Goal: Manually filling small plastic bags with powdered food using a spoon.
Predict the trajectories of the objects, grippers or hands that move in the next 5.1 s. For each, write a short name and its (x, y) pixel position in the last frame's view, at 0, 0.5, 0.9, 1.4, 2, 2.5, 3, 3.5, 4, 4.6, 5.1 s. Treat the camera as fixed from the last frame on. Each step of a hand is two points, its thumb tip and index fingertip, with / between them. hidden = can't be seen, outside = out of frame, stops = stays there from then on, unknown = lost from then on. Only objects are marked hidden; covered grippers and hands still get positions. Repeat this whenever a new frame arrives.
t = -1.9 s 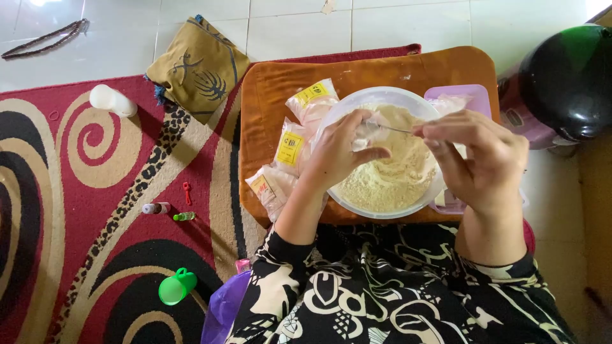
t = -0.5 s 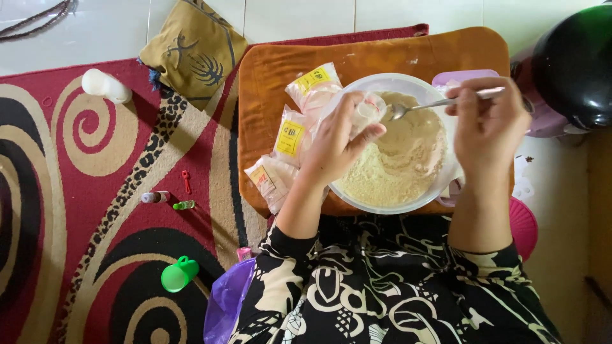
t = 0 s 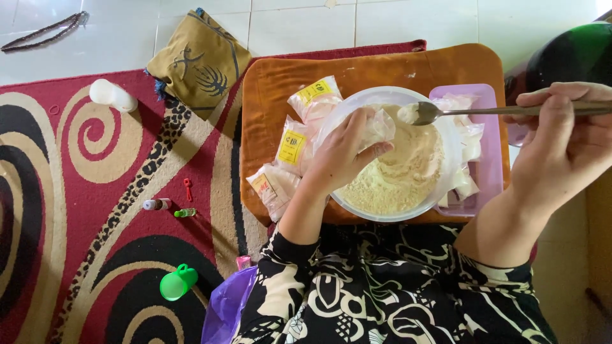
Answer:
metal spoon: (497, 111) (425, 133) (440, 132) (408, 128) (457, 116) (476, 117) (420, 136) (422, 128) (420, 132) (417, 112) (413, 91)
small clear plastic bag: (378, 127) (374, 129) (372, 126) (368, 123) (373, 123) (379, 126) (375, 127) (364, 120) (356, 126) (319, 111) (338, 79)
white plastic tub of powder: (388, 154) (388, 154) (388, 154) (388, 154) (388, 154) (388, 154) (388, 154) (388, 154) (388, 154) (384, 138) (379, 113)
left hand: (390, 144)/(374, 120) (389, 148)/(375, 121) (385, 141)/(371, 120) (380, 136)/(366, 116) (386, 141)/(371, 116) (391, 144)/(371, 123) (386, 140)/(368, 120) (377, 134)/(361, 110) (372, 140)/(352, 117) (331, 118)/(323, 101) (355, 87)/(342, 71)
right hand: (564, 92)/(555, 93) (450, 124)/(446, 129) (495, 163)/(493, 159) (422, 115)/(418, 116) (501, 95)/(491, 96) (539, 96)/(534, 97) (457, 157)/(458, 161) (440, 110)/(438, 114) (441, 114)/(438, 114) (443, 92)/(438, 94) (435, 69)/(430, 71)

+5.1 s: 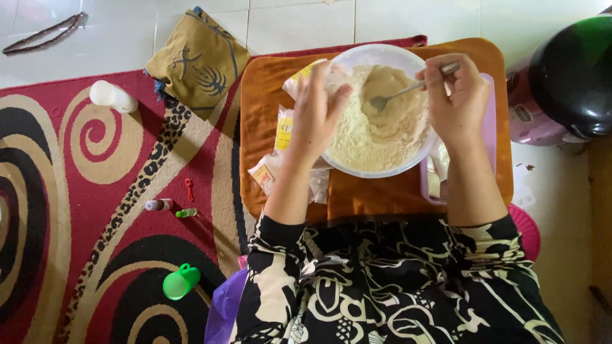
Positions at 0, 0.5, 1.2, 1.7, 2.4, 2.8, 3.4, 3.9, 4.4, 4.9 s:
metal spoon: (411, 89) (457, 68) (400, 88) (403, 102) (466, 79) (428, 76) (427, 83) (398, 98) (443, 76) (422, 74)
small clear plastic bag: (334, 78) (360, 85) (360, 88) (336, 76) (361, 85) (360, 87) (356, 82) (347, 78) (353, 79) (358, 85)
left hand: (351, 87)/(339, 70) (375, 102)/(363, 79) (374, 99)/(360, 78) (348, 80)/(340, 59) (374, 100)/(359, 83) (374, 104)/(359, 81) (367, 95)/(356, 71) (359, 89)/(348, 59) (366, 95)/(354, 57) (371, 100)/(359, 77)
right hand: (433, 67)/(428, 68) (510, 36)/(503, 37) (434, 82)/(429, 94) (430, 77)/(429, 73) (529, 52)/(523, 54) (487, 53)/(479, 51) (488, 95)/(481, 99) (414, 80)/(409, 85) (498, 56)/(492, 56) (468, 49)/(457, 51)

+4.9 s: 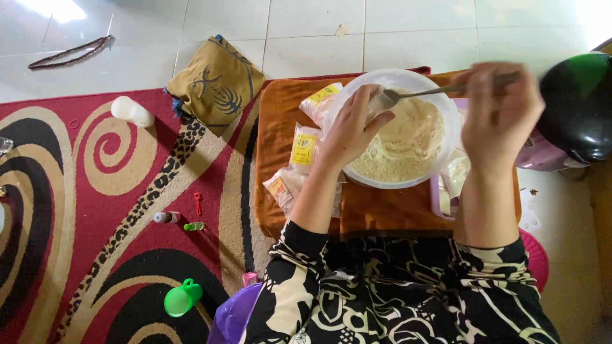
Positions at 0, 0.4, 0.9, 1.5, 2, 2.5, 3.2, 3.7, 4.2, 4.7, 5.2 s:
metal spoon: (442, 90) (442, 100) (415, 115) (479, 90) (414, 106) (443, 105) (466, 101) (442, 99) (471, 98) (426, 115) (487, 87)
small clear plastic bag: (380, 101) (376, 99) (364, 95) (380, 100) (379, 104) (374, 98) (380, 100) (383, 104) (379, 99) (370, 95) (382, 102)
left hand: (392, 114)/(380, 95) (389, 108)/(375, 95) (378, 101)/(363, 84) (391, 111)/(376, 99) (394, 114)/(379, 100) (386, 104)/(375, 90) (392, 112)/(375, 101) (395, 117)/(380, 101) (389, 109)/(378, 95) (381, 103)/(372, 88) (392, 114)/(380, 98)
right hand: (483, 69)/(473, 71) (489, 107)/(474, 125) (438, 94)/(434, 95) (539, 67)/(530, 67) (444, 97)/(437, 101) (474, 84)/(475, 83) (509, 77)/(503, 82) (475, 83)/(476, 81) (535, 107)/(531, 102) (455, 93)/(450, 95) (548, 66)/(540, 65)

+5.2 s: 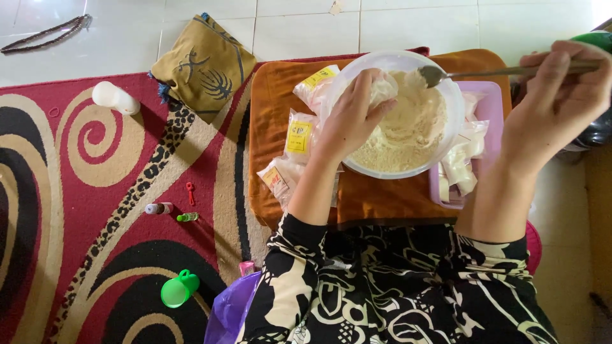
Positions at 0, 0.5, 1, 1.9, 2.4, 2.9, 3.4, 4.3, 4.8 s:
metal spoon: (497, 72) (417, 96) (439, 87) hidden hidden hidden hidden (438, 75) (438, 75)
small clear plastic bag: (382, 88) (379, 90) (380, 87) (378, 88) (387, 97) (397, 115) (401, 119) (402, 110) (406, 112)
left hand: (393, 101)/(380, 83) (395, 101)/(382, 79) (394, 97)/(381, 78) (385, 115)/(377, 70) (396, 125)/(385, 72) (388, 108)/(388, 101) (390, 111)/(392, 114) (388, 98)/(395, 102) (399, 102)/(397, 106)
right hand: (566, 48)/(557, 47) (458, 100)/(449, 104) (447, 76)/(446, 81) (386, 89)/(390, 92) (414, 89)/(410, 96) (425, 98)/(421, 110) (425, 105)/(423, 113) (427, 88)/(422, 91) (431, 104)/(425, 114)

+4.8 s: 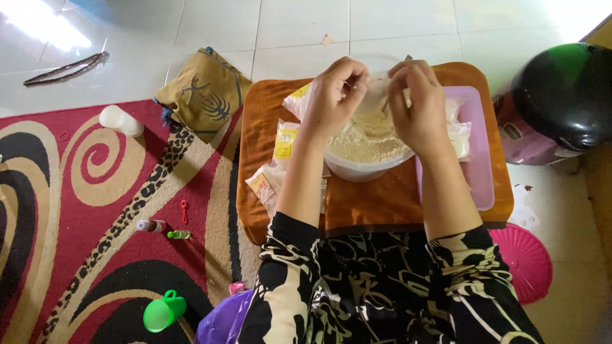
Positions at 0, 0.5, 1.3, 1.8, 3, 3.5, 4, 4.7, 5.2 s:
small clear plastic bag: (376, 93) (375, 91) (372, 94) (376, 96) (369, 105) (376, 107) stops
left hand: (367, 82)/(367, 87) (364, 73)/(365, 80) (369, 72)/(369, 82) (364, 86)/(372, 88) (363, 88)/(350, 77) (375, 92)/(359, 81) (368, 86)/(349, 81) (380, 93)/(370, 83) (380, 88)/(360, 79)
right hand: (399, 85)/(394, 94) (402, 76)/(400, 82) (389, 82)/(392, 83) (392, 86)/(394, 90) (384, 87)/(389, 91) (386, 86)/(392, 94) (402, 79)/(401, 87) stops

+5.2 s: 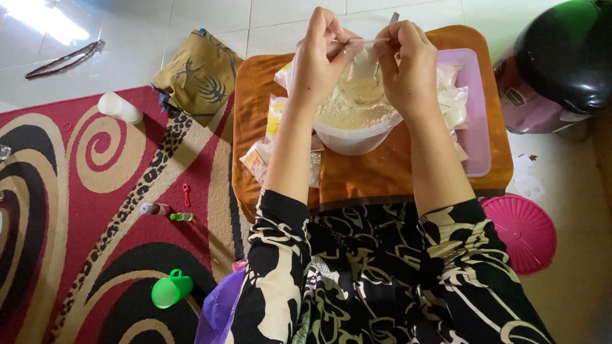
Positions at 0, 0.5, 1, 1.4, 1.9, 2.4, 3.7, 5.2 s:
small clear plastic bag: (361, 65) (364, 65) (360, 63) (360, 61) (358, 59) (359, 62) (355, 57) (337, 67)
left hand: (360, 46)/(337, 36) (360, 45)/(333, 38) (359, 45)/(328, 39) (355, 42)/(328, 39) (353, 37)/(327, 39) (358, 45)/(330, 39) (341, 49)/(317, 51) (328, 56)/(316, 55)
right hand: (384, 41)/(383, 44) (381, 42)/(381, 47) (377, 46)/(380, 44) (376, 43)/(382, 37) (379, 43)/(380, 39) (374, 48)/(377, 53) (376, 42)/(376, 44) (354, 59)/(359, 45)

